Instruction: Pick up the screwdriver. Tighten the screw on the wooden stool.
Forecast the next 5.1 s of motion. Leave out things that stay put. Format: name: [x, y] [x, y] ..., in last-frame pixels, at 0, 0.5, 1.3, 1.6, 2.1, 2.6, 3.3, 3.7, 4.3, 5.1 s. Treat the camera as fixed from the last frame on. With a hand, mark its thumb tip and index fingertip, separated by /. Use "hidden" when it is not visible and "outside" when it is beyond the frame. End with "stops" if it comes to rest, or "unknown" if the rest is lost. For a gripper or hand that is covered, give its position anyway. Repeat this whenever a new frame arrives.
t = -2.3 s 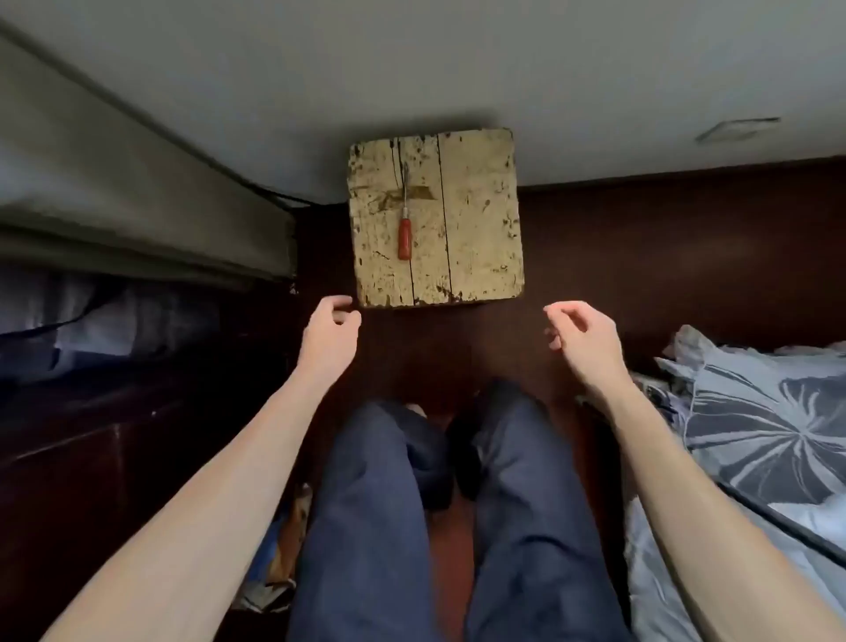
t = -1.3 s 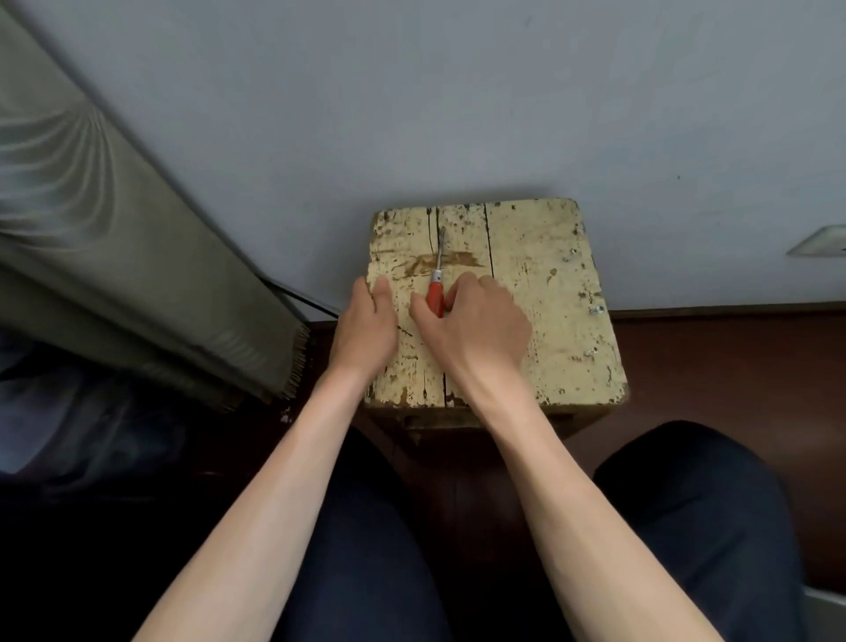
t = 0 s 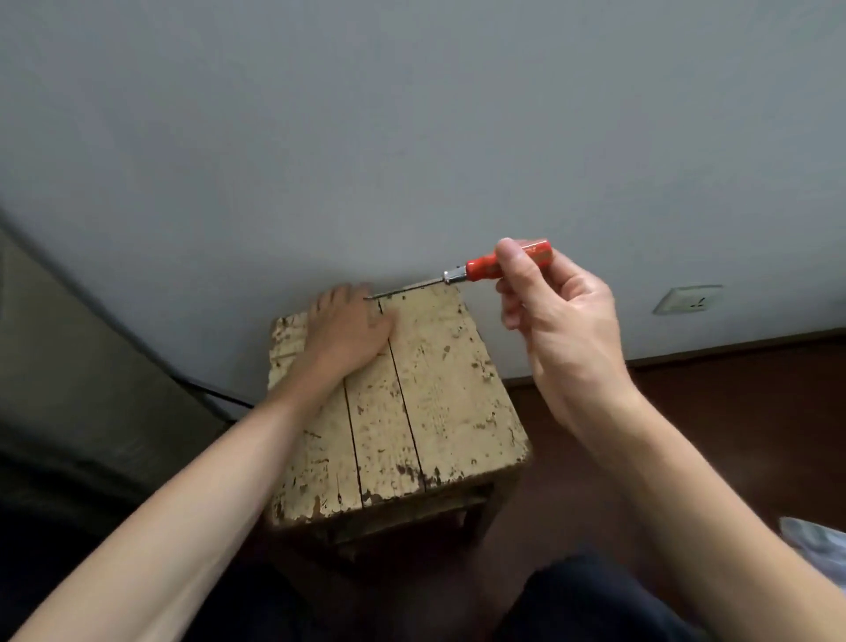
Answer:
red-handled screwdriver: [471, 270] [535, 325] [566, 368] [566, 368] [564, 370] [559, 370] [552, 376] [558, 376] [516, 381] [528, 374]
left hand: [389, 311]/[367, 291] [448, 290]/[421, 305] [447, 295]/[430, 296] stops
right hand: [509, 248]/[493, 263] [569, 273]/[520, 295] [611, 324]/[567, 330] [611, 324]/[566, 343] [610, 323]/[564, 351] [601, 323]/[558, 351] [587, 333]/[549, 359] [579, 509]/[548, 512] [527, 358]/[534, 339] [530, 357]/[567, 324]

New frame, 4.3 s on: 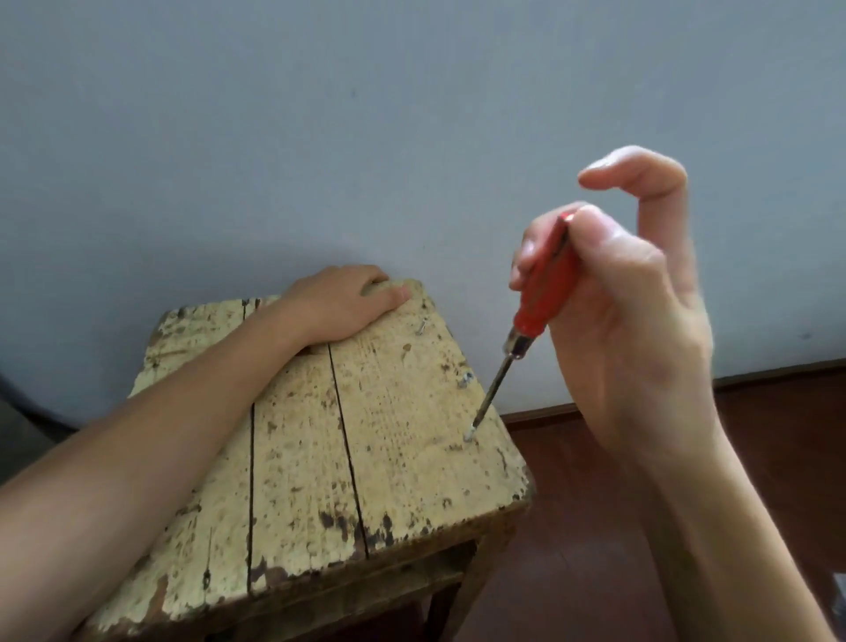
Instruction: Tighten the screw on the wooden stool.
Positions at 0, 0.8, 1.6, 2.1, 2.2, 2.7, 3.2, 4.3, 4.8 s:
red-handled screwdriver: [527, 326] [543, 326] [544, 342] [545, 341] [545, 341] [546, 346] [554, 355] [546, 352] [534, 334]
right hand: [555, 260]/[569, 216] [551, 281]/[615, 209] [548, 285]/[609, 222] [584, 301]/[602, 230] [576, 300]/[601, 231] [595, 308]/[592, 234] [554, 354]/[574, 298] [556, 317]/[586, 232] [548, 308]/[544, 223]

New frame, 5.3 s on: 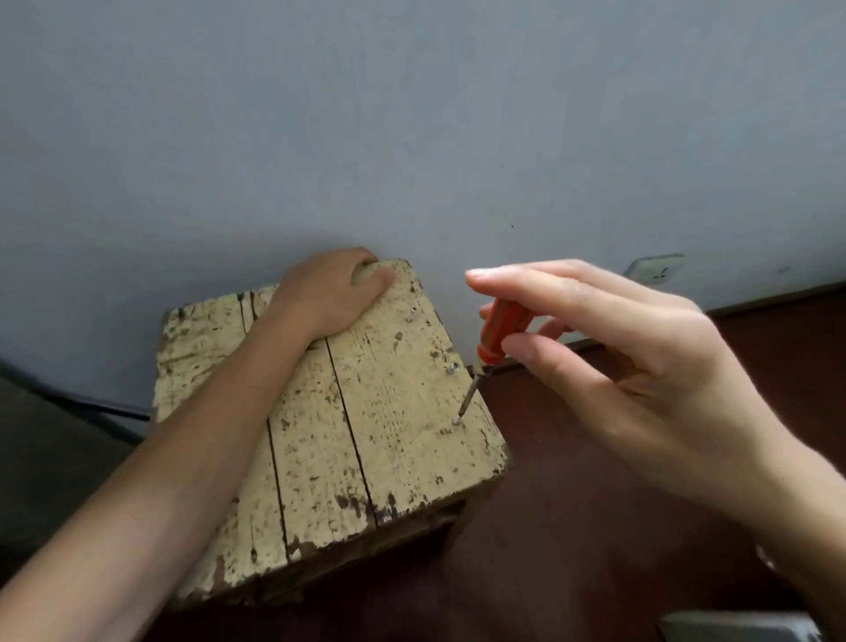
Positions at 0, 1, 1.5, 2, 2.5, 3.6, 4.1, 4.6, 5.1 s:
red-handled screwdriver: [490, 353] [488, 362] [484, 355] [485, 352] [480, 348] [493, 350] [513, 358] [504, 368] [499, 364]
right hand: [519, 337]/[482, 275] [507, 348]/[480, 273] [504, 333]/[474, 262] [494, 323]/[485, 271] [494, 328]/[471, 255] [514, 323]/[491, 256] [531, 336]/[525, 266] [512, 344]/[525, 267] [524, 347]/[517, 274]

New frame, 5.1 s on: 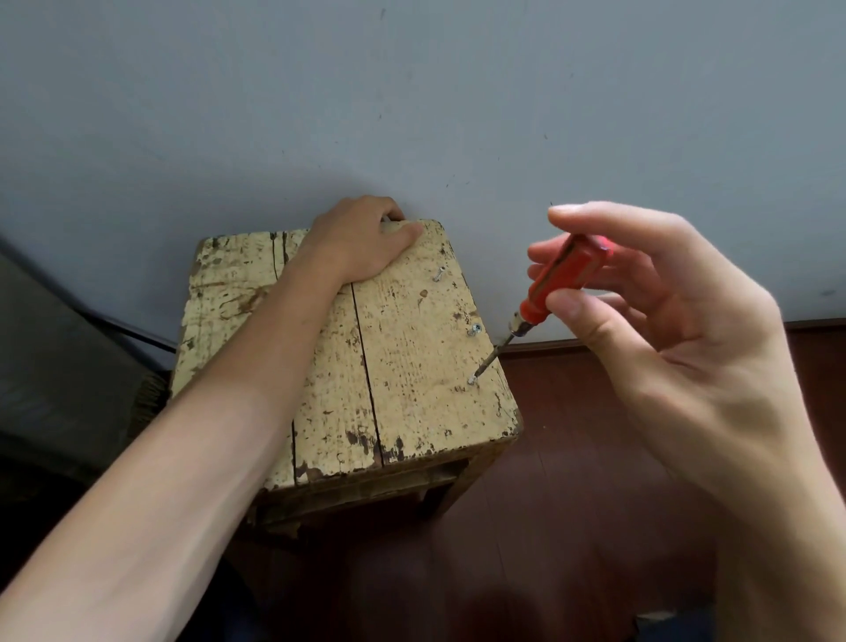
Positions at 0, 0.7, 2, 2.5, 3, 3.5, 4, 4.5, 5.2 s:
right hand: [558, 301]/[566, 218] [566, 299]/[571, 211] [564, 303]/[574, 225] [555, 307]/[572, 232] [583, 312]/[577, 230] [565, 307]/[562, 219] [550, 307]/[564, 227] [570, 311]/[566, 215] [578, 317]/[568, 230]

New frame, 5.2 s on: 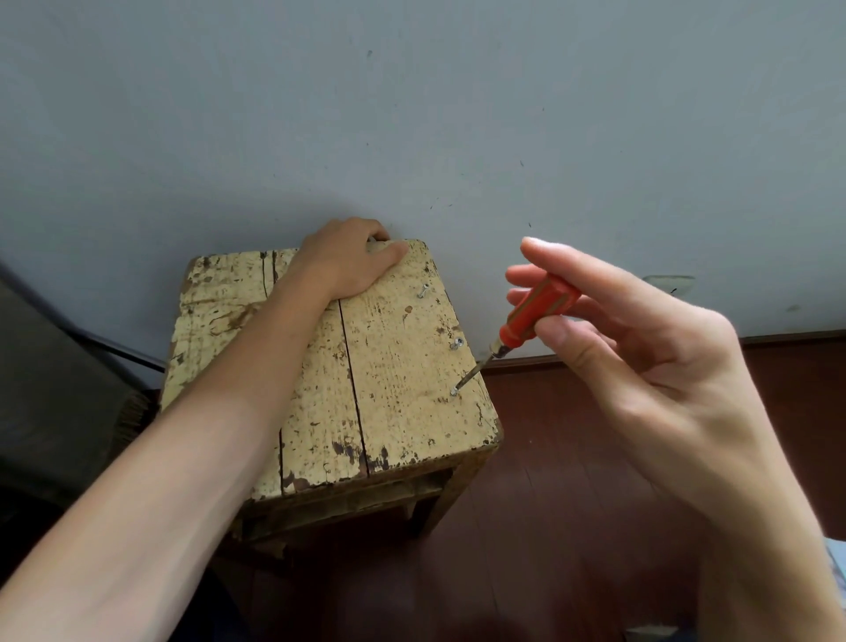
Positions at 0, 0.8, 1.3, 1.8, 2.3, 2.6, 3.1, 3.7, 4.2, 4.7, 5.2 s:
right hand: [546, 328]/[533, 250] [536, 332]/[524, 255] [545, 338]/[529, 245] [527, 328]/[517, 255] [516, 335]/[541, 231] [536, 331]/[521, 248] [511, 330]/[535, 237] [521, 335]/[538, 256] [543, 338]/[522, 276] [507, 333]/[519, 281] [531, 341]/[528, 272]

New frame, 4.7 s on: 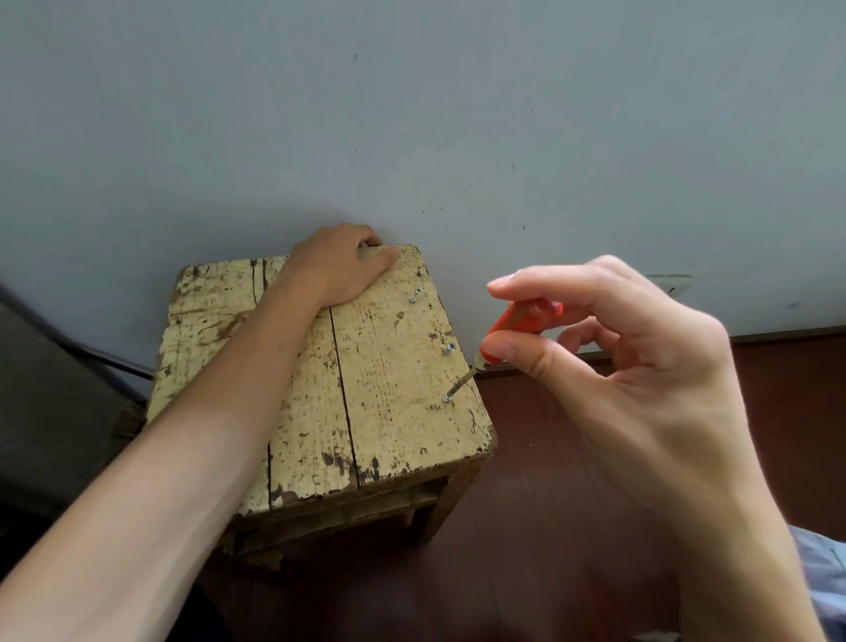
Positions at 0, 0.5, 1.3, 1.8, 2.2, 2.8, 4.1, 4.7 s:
right hand: [493, 339]/[503, 286] [519, 348]/[512, 277] [521, 347]/[497, 274] [511, 348]/[489, 268] [515, 348]/[498, 285] [532, 345]/[511, 259] [514, 335]/[509, 273] [504, 333]/[511, 263]

